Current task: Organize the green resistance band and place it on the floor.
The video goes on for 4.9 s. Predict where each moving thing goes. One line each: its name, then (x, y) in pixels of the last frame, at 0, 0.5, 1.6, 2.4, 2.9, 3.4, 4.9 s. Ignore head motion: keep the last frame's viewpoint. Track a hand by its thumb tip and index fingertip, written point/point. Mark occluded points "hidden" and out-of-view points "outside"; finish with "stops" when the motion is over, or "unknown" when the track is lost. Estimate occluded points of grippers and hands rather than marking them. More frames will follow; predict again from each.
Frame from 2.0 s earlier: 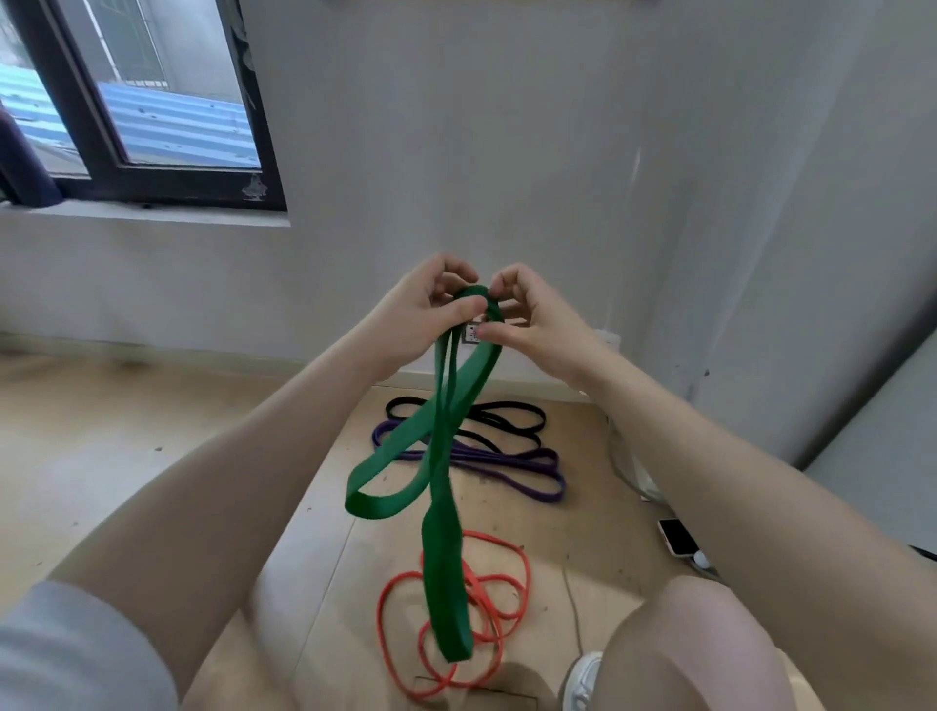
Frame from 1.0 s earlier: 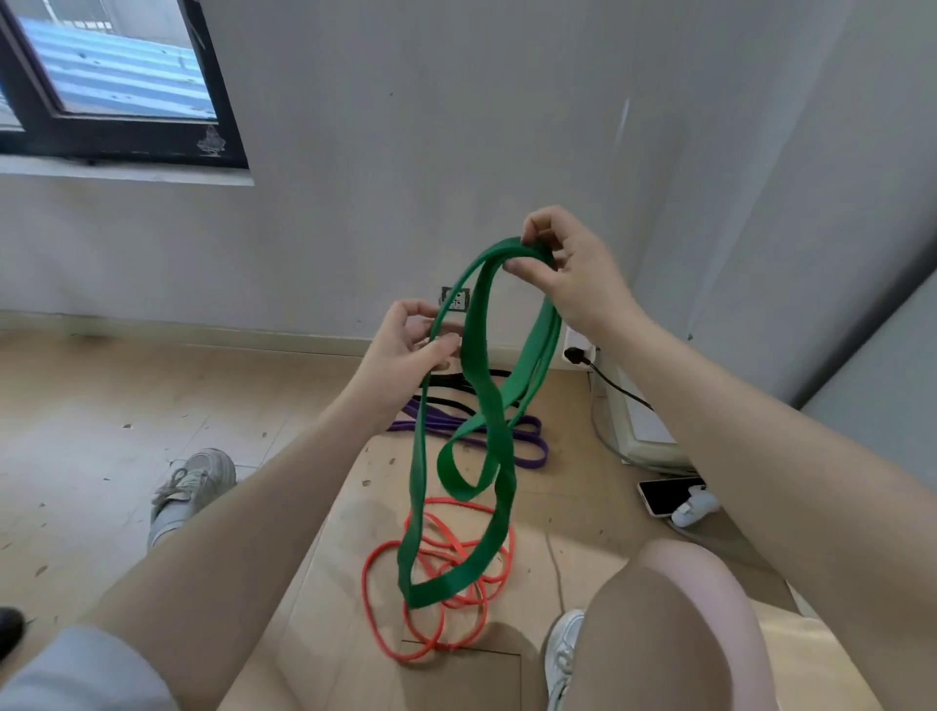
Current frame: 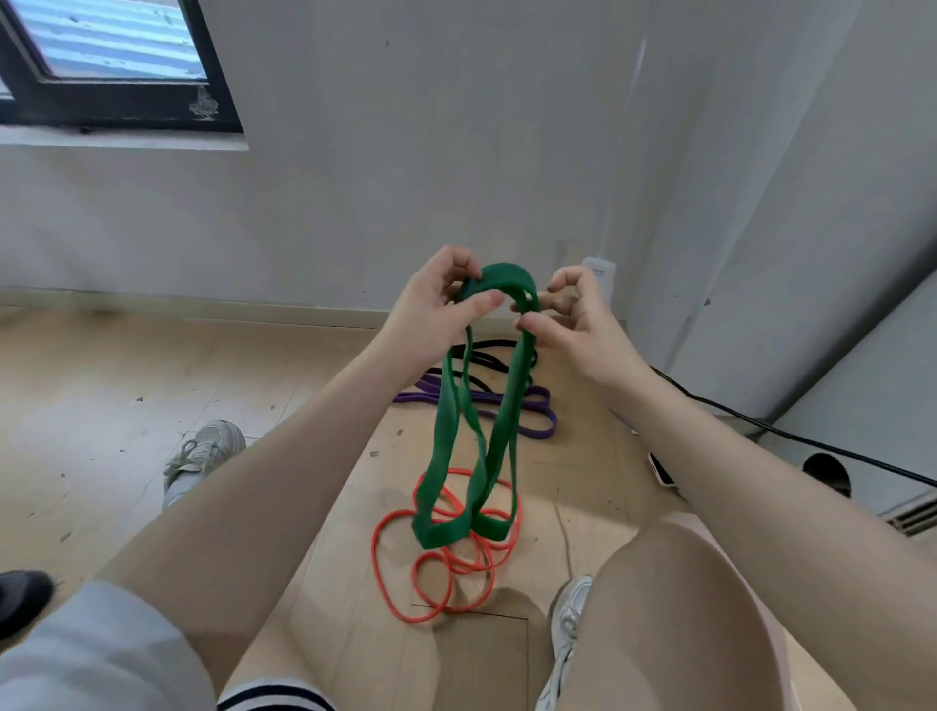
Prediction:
green resistance band: (476, 408) (480, 417) (549, 359) (451, 441) (440, 443) stops
left hand: (499, 292)/(488, 277) (505, 301)/(487, 292) (499, 299)/(476, 283) (351, 429)/(356, 420) (410, 447)/(424, 409) (433, 448)/(450, 437) (435, 449)/(432, 439)
right hand: (520, 313)/(542, 293) (488, 315)/(489, 307) (531, 357)/(541, 341) (386, 428)/(387, 416) (512, 440)/(519, 426) (547, 457)/(544, 453) (537, 447)/(535, 438)

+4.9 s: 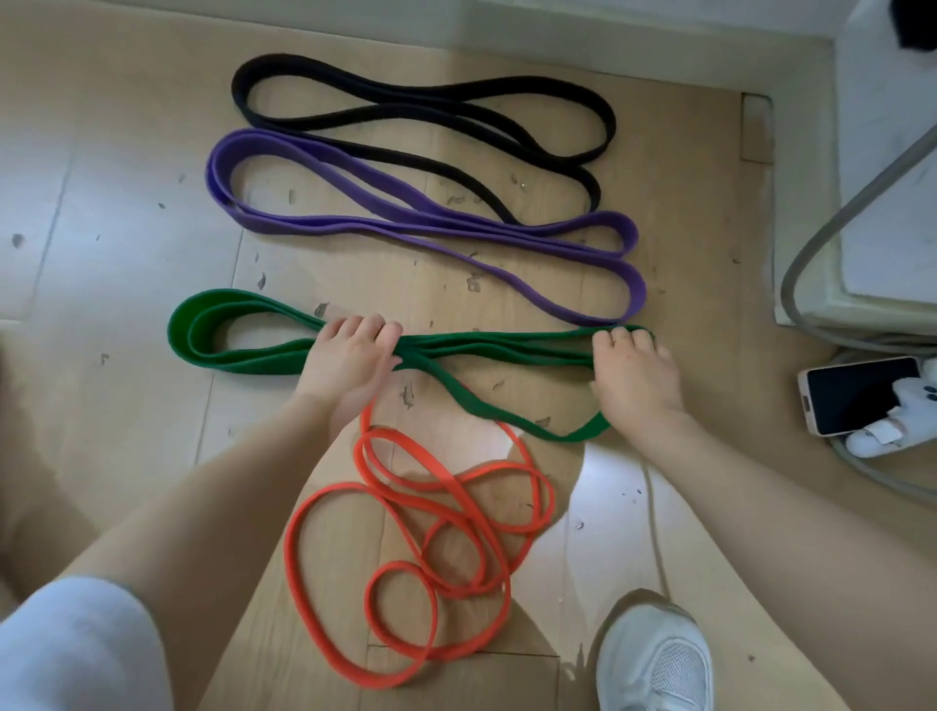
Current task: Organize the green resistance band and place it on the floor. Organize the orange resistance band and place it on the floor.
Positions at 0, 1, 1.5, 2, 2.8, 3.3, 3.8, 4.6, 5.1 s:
green resistance band: (417, 349) (353, 284) (316, 279) (330, 286) hidden hidden hidden hidden hidden
orange resistance band: (425, 540) (425, 540) (425, 540) (425, 540) outside hidden hidden hidden hidden
left hand: (397, 358)/(390, 331) (257, 290)/(276, 235) (192, 256)/(199, 240) (199, 270)/(179, 188) unknown
right hand: (605, 366)/(601, 344) (434, 317)/(434, 259) (310, 268)/(306, 241) (341, 427)/(372, 399) unknown

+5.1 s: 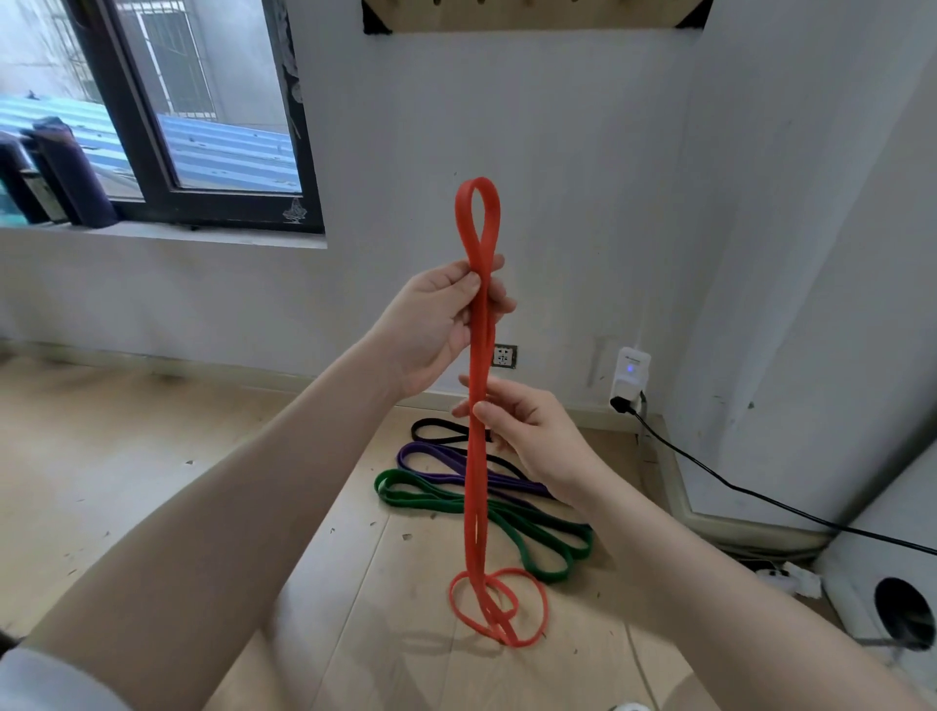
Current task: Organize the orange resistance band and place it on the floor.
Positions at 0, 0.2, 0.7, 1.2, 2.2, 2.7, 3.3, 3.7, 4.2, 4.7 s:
orange resistance band: (477, 454) (499, 456) (492, 492) (499, 399) (487, 431) (516, 385) (499, 530) (510, 504) (520, 538) (510, 551)
left hand: (476, 278)/(506, 265) (457, 280)/(475, 283) (498, 522)/(498, 502) (487, 401)/(500, 386) (489, 489)/(478, 467) (517, 409)/(507, 382) (508, 487)/(501, 465) (500, 454)/(507, 441) (525, 456)/(532, 446) (508, 463)/(516, 452)
right hand: (477, 403)/(456, 378) (493, 386)/(480, 373) (552, 388)/(550, 394) (630, 436)/(619, 447) (546, 358)/(554, 348) (585, 457)/(578, 426) (509, 457)/(500, 441) (524, 466)/(510, 443) (539, 451)/(538, 433) (536, 472)/(524, 452)

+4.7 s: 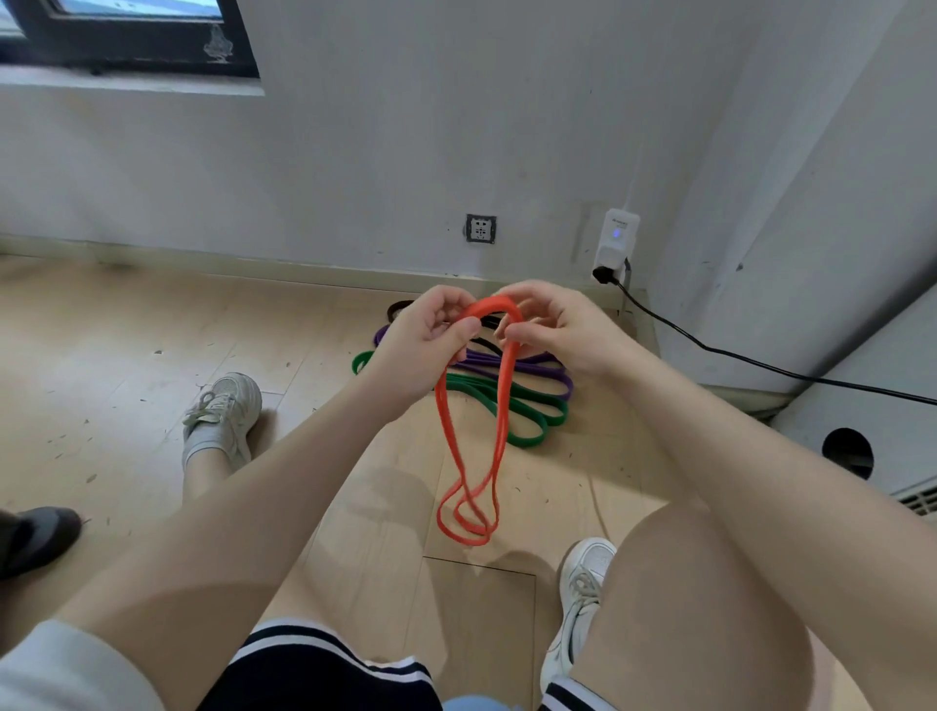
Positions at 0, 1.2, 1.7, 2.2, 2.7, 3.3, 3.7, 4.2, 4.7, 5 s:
orange resistance band: (477, 410) (474, 408) (476, 407) (488, 390) (500, 399) (565, 351) (439, 421) (440, 437) (427, 436) (454, 450)
left hand: (473, 318)/(481, 306) (479, 301)/(461, 287) (493, 319)/(489, 307) (482, 286)/(458, 271) (507, 311)/(494, 292) (490, 309)/(473, 303) (389, 408)/(374, 406) (356, 419)/(343, 421) (375, 431)/(373, 419) (448, 463)/(454, 445)
right hand: (503, 328)/(490, 305) (493, 285)/(495, 275) (499, 299)/(503, 292) (507, 317)/(495, 268) (516, 348)/(503, 299) (549, 356)/(554, 338) (437, 425)/(443, 420) (394, 437)/(399, 430) (405, 442)/(408, 417) (538, 465)/(538, 459)

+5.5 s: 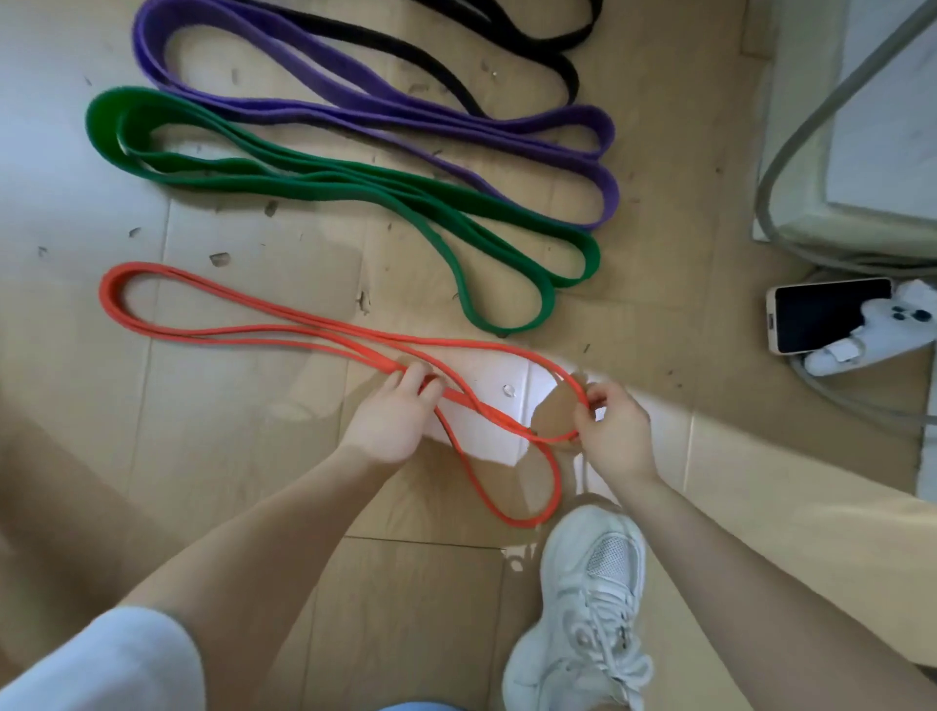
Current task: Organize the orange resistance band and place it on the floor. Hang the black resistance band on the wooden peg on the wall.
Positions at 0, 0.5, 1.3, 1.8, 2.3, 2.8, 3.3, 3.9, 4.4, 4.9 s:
orange resistance band: (373, 352) (374, 354) (365, 344) (363, 347) (361, 345) (378, 344) (373, 307) (344, 265) (393, 289) (393, 289)
left hand: (408, 420)/(430, 390) (416, 405)/(426, 384) (426, 367)/(425, 361) (418, 384)/(418, 379) (396, 369)/(395, 334) (324, 367)/(331, 312) (231, 327)/(252, 325) (144, 250)/(158, 240) (127, 293)/(126, 219) unknown
right hand: (582, 407)/(581, 402) (539, 462)/(560, 464) (565, 427)/(555, 381) (592, 435)/(585, 426) (582, 440)/(574, 416) (419, 381)/(423, 335) (377, 312)/(383, 297) (342, 256)/(338, 241) (383, 315)/(382, 271) unknown

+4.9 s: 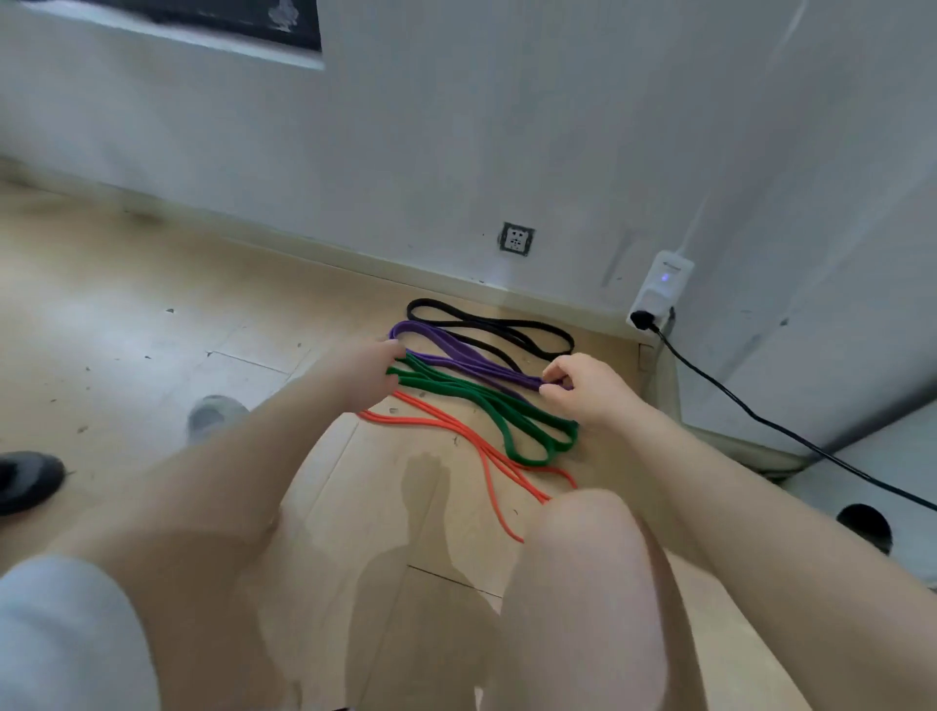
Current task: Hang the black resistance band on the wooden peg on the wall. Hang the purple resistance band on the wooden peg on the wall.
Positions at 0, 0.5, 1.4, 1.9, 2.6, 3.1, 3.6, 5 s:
black resistance band: (493, 327) (493, 327) (499, 334) (476, 244) outside outside outside hidden
left hand: (398, 369)/(404, 352) (404, 319)/(405, 308) (385, 300)/(390, 294) (422, 143)/(422, 138) outside outside outside (331, 231)/(339, 239)
right hand: (541, 385)/(539, 380) (461, 340)/(469, 330) (421, 300)/(413, 292) (458, 149)/(462, 144) outside outside outside (393, 247)/(391, 254)

